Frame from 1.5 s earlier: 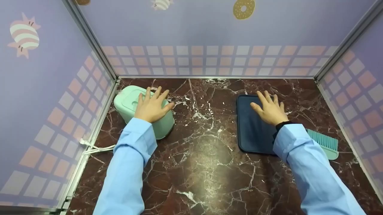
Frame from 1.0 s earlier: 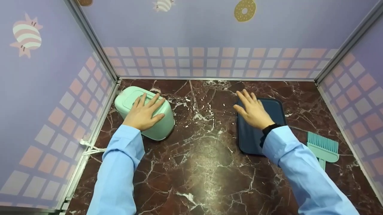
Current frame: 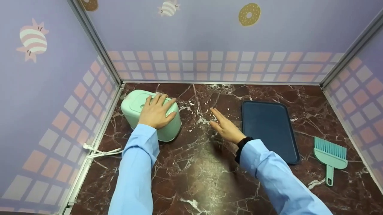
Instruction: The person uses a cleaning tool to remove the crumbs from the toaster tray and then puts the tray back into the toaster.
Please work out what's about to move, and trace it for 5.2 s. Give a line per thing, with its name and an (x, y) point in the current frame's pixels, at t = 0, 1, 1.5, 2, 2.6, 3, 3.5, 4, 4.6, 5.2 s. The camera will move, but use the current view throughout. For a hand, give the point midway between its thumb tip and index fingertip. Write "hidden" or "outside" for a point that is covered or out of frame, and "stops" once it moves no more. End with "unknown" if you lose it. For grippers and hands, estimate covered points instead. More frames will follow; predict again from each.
right hand: (208, 112) (192, 119) (186, 121) (183, 124) (181, 126) (178, 127) (176, 125) stops

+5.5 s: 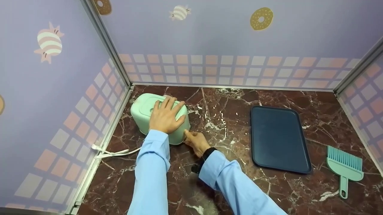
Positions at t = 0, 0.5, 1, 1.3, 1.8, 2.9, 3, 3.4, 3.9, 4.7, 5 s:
right hand: (183, 130) (184, 129) (184, 129) (184, 129) (184, 128) (186, 131) (186, 131) (187, 132) (187, 132) (191, 134) (193, 135)

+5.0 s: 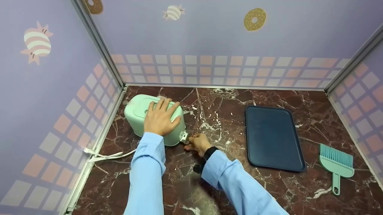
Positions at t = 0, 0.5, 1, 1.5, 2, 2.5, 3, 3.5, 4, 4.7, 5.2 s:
metal toaster crumb tray: (184, 138) (185, 137) (186, 137) (189, 138) (190, 138) (192, 139) (193, 140) (195, 140) (197, 141) (200, 142) (203, 141)
right hand: (188, 136) (190, 136) (193, 137) (196, 138) (199, 139) (202, 142) (204, 142) (208, 143) (212, 144) (217, 146) (220, 146)

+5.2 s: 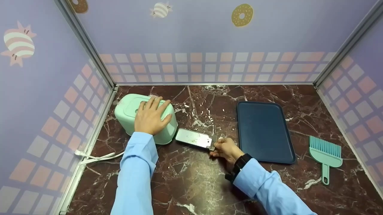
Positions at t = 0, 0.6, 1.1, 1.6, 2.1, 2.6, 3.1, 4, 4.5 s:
metal toaster crumb tray: (195, 139) (202, 134) (211, 128) (213, 123) stops
left hand: (168, 105) (167, 103) (159, 98) (187, 110) (213, 135) (221, 136) (221, 135) (217, 135) (216, 137)
right hand: (212, 142) (219, 139) (227, 134) (229, 131) (229, 130) (226, 131) (225, 133) (223, 135) (227, 130)

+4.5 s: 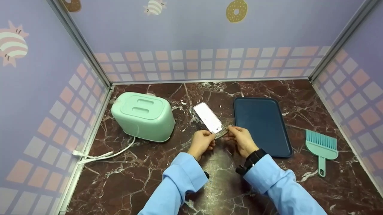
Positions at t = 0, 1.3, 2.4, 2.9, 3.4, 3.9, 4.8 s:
metal toaster crumb tray: (209, 119) (216, 120) (221, 119) (221, 120) (221, 121) (221, 122) (214, 123)
left hand: (213, 133) (209, 131) (207, 128) (206, 128) (204, 127) (204, 128) (194, 126)
right hand: (224, 126) (221, 131) (216, 132) (214, 133) (212, 134) (211, 134) (223, 134)

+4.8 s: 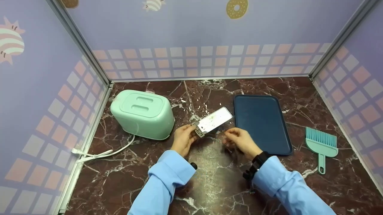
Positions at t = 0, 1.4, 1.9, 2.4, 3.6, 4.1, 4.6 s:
dark blue plastic tray: (262, 125) (261, 125) (260, 124) (248, 127) (224, 131) stops
right hand: (223, 131) (285, 128) (282, 129) (271, 130) (248, 132) (244, 133) (254, 125)

